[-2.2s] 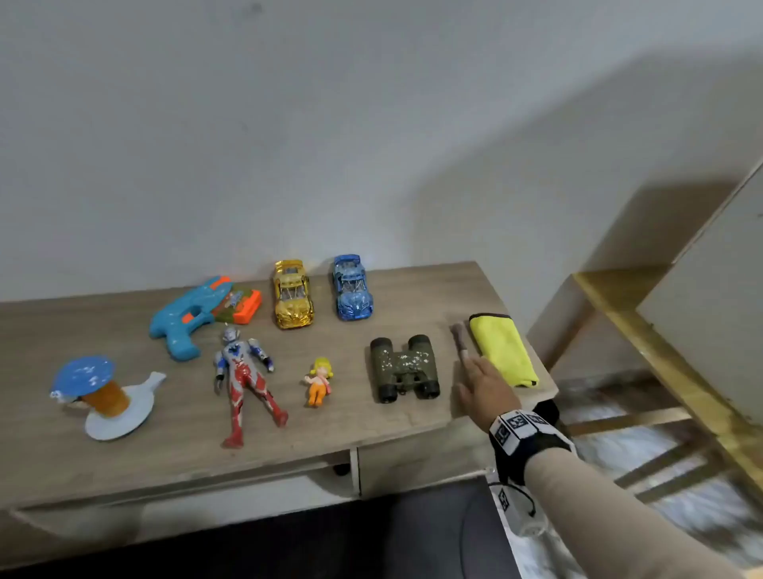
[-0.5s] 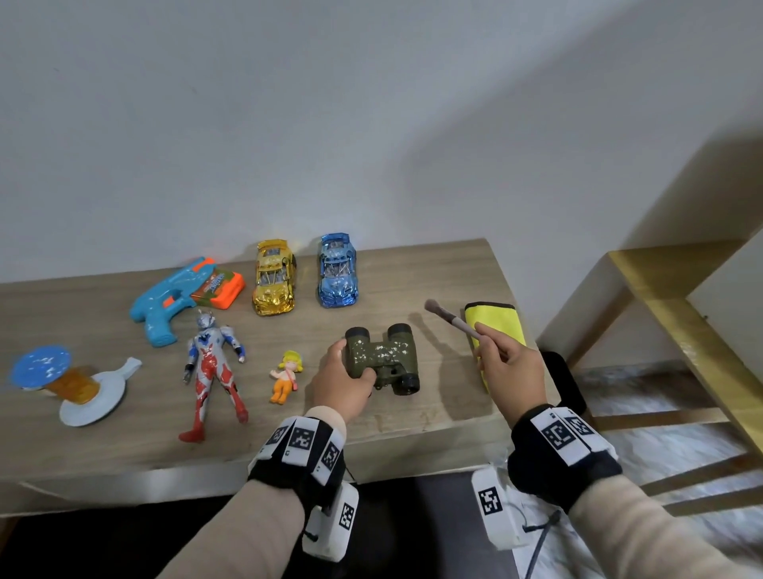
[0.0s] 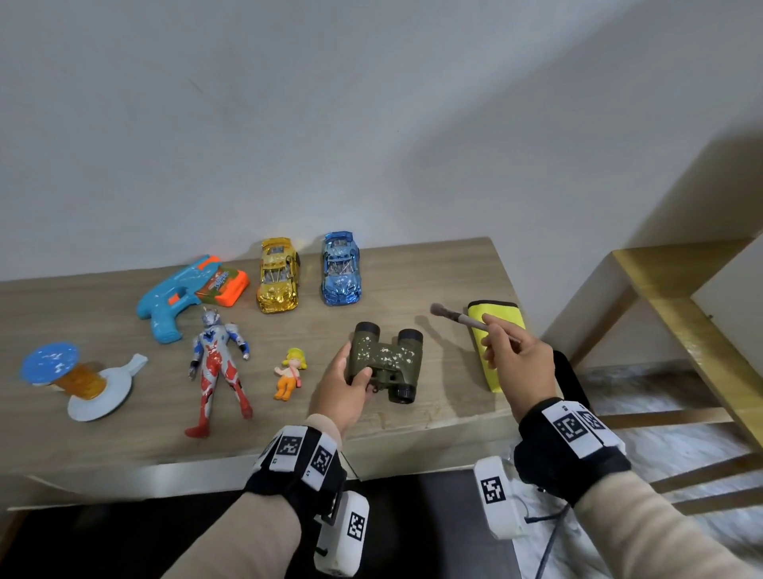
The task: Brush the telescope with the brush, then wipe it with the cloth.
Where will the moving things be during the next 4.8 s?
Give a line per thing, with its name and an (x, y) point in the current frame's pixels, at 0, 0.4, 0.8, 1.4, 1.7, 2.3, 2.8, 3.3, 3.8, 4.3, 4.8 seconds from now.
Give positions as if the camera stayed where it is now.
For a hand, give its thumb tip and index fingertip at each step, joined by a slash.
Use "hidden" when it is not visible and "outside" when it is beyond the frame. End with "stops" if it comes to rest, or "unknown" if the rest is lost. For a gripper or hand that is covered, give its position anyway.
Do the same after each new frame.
makeup brush: (475, 324) (465, 326) (309, 492) (188, 578) outside outside outside outside outside outside outside
green toy binoculars (telescope): (386, 361) (338, 358) (211, 454) (141, 492) (141, 492) (155, 498) (156, 494) (171, 479) (158, 487) (163, 517) (168, 526)
left hand: (370, 369)/(356, 335) (311, 383)/(290, 343) (180, 476)/(118, 432) (92, 527)/(28, 464) (114, 514)/(5, 481) (131, 514)/(11, 491) (125, 520)/(29, 475) (128, 520)/(74, 454) (114, 530)/(60, 461) (130, 546)/(41, 500) (132, 565)/(70, 496)
right hand: (492, 325)/(481, 318) (531, 322)/(496, 327) (391, 491)/(339, 496) outside/(242, 565) outside/(277, 563) (318, 563)/(294, 560) outside outside outside outside outside

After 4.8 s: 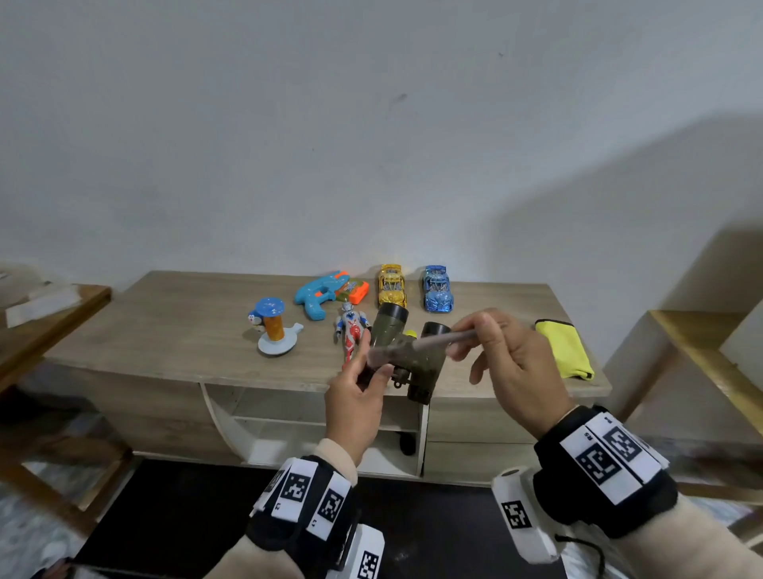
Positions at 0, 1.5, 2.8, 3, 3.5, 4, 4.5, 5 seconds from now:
makeup brush: (429, 343) (423, 336) (410, 325) (346, 354) (430, 330) (515, 324) (522, 347) (519, 343)
green toy binoculars (telescope): (404, 355) (396, 348) (365, 371) (364, 371) (403, 345) (458, 314) (457, 326) (463, 328)
yellow cloth: (565, 349) (565, 349) (565, 349) (565, 349) (565, 349) (565, 349) (565, 349) (556, 336)
left hand: (391, 365)/(370, 325) (379, 358)/(357, 324) (347, 375)/(336, 344) (348, 372)/(339, 346) (383, 349)/(370, 329) (446, 319)/(432, 309) (445, 329)/(427, 322) (450, 330)/(434, 321)
right hand: (481, 312)/(452, 329) (445, 329)/(430, 333) (415, 323)/(416, 323) (361, 351)/(359, 350) (453, 338)/(442, 327) (536, 349)/(535, 348) (530, 361)/(529, 367) (556, 354)/(555, 339)

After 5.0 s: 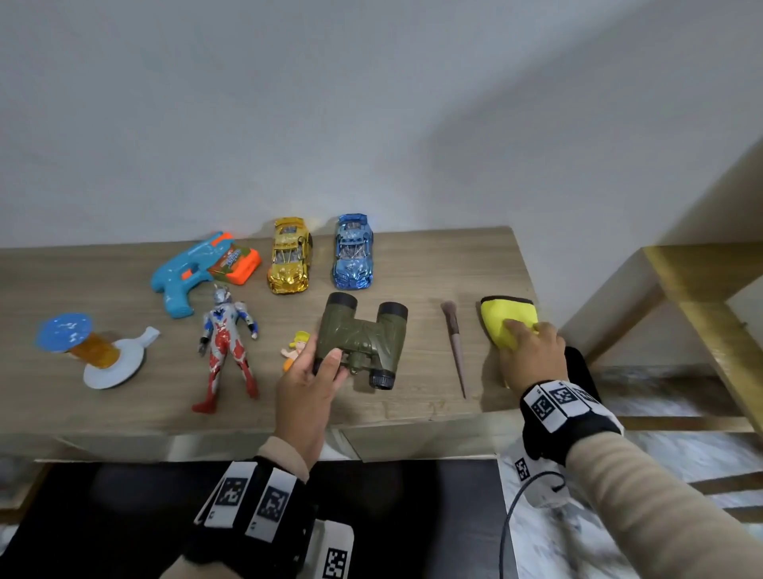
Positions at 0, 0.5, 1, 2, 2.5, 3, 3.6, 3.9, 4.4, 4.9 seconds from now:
green toy binoculars (telescope): (361, 339) (335, 368) (258, 377) (254, 367) (279, 377) (292, 352) (305, 334) (306, 375) (298, 323) (317, 322)
yellow cloth: (508, 322) (309, 324) (216, 332) (315, 281) (304, 340) (320, 346) (354, 327) (307, 318) (353, 323) (381, 355)
left hand: (337, 351)/(321, 329) (313, 347)/(317, 340) (227, 362)/(229, 345) (212, 380)/(208, 324) (252, 392)/(242, 342) (256, 358)/(265, 335) (272, 378)/(262, 349) (291, 393)/(282, 366) (266, 371)/(253, 340) (266, 362)/(270, 342)
right hand: (505, 350)/(507, 325) (347, 372)/(300, 350) (250, 374)/(220, 354) (330, 335)/(293, 297) (264, 368)/(264, 327) (292, 385)/(283, 355) (329, 377)/(337, 348) (293, 367)/(287, 331) (326, 378)/(332, 339) (306, 373)/(334, 307)

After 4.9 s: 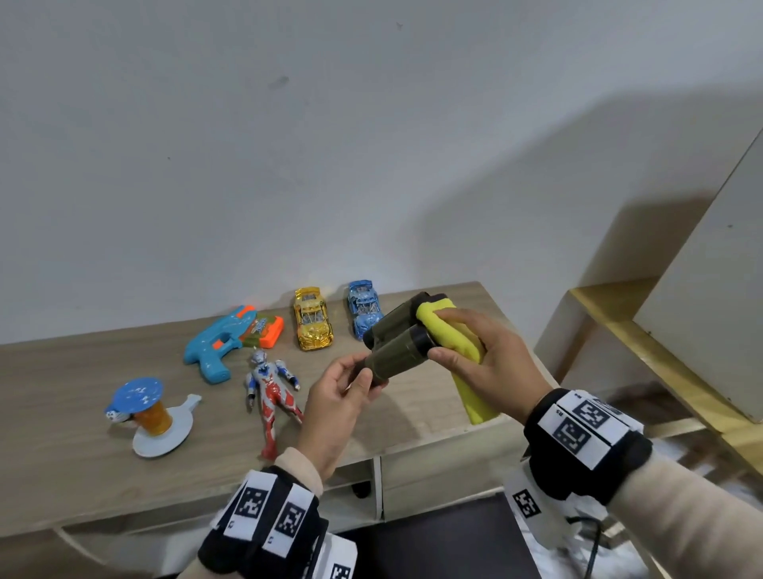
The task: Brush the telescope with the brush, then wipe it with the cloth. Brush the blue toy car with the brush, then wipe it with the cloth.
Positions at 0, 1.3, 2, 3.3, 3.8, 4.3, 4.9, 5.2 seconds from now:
makeup brush: (471, 372) (471, 372) (471, 372) (476, 324) (465, 296) stops
green toy binoculars (telescope): (398, 339) (399, 351) (415, 381) (426, 383) stops
yellow cloth: (457, 347) (475, 348) (502, 360) (503, 373) stops
left hand: (368, 372)/(371, 355) (351, 345)/(365, 344) (386, 389)/(392, 386) (385, 360)/(373, 365) (382, 323)/(360, 327) (391, 326)/(366, 317) (374, 304)/(360, 302) (372, 309)/(357, 299)
right hand: (427, 354)/(431, 314) (463, 339)/(448, 323) (496, 366)/(501, 346) (487, 328)/(474, 324) (482, 304)/(474, 298) (479, 305)/(470, 300) (479, 306)/(469, 300) (486, 308)/(477, 301)

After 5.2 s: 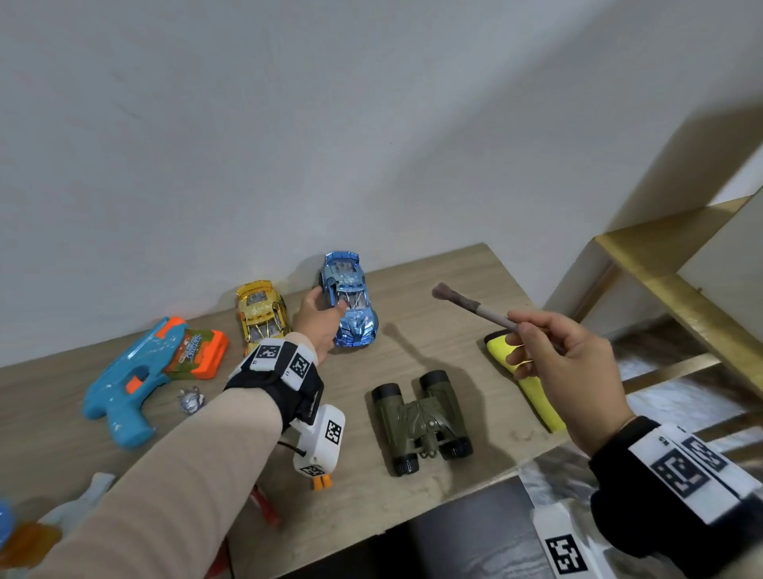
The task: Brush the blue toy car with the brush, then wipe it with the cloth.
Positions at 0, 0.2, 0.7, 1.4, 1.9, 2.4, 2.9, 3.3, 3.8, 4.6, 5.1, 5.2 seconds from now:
makeup brush: (491, 315) (514, 312) outside hidden hidden hidden hidden hidden hidden hidden hidden hidden
blue toy car: (349, 300) (362, 290) (438, 461) outside outside outside outside outside outside outside outside outside
left hand: (346, 307)/(324, 290) (358, 305)/(334, 279) (430, 513)/(366, 415) outside outside outside outside outside outside outside outside/(245, 551) outside/(252, 547)
right hand: (522, 325)/(508, 316) (548, 324)/(534, 317) outside unknown

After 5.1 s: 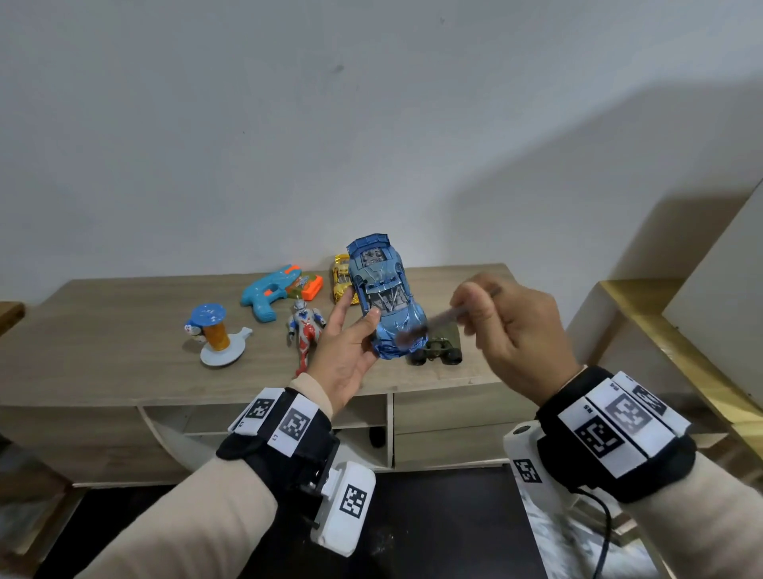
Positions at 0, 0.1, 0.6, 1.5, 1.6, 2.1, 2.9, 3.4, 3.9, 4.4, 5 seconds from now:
makeup brush: (447, 316) (451, 304) (467, 294) (481, 300) (478, 267) (429, 298) (454, 299) (429, 255) (386, 305) (447, 330) (481, 330)
blue toy car: (386, 295) (387, 296) (398, 297) (403, 303) (404, 305) (408, 311) (381, 299) (365, 304) (337, 301) (377, 304) (405, 300)
left hand: (379, 314)/(356, 282) (379, 316)/(358, 283) (388, 326)/(380, 284) (400, 332)/(373, 284) (404, 334)/(374, 284) (416, 339)/(381, 286) (372, 327)/(353, 285) (354, 328)/(340, 290) (323, 313)/(323, 292) (366, 319)/(363, 296) (400, 312)/(386, 295)
right hand: (468, 283)/(449, 311) (475, 272)/(457, 300) (500, 257)/(481, 283) (514, 248)/(490, 277) (512, 252)/(482, 264) (457, 255)/(438, 278) (479, 251)/(460, 285) (461, 239)/(436, 260) (410, 307)/(401, 304) (454, 367)/(455, 366) (487, 348)/(485, 351)

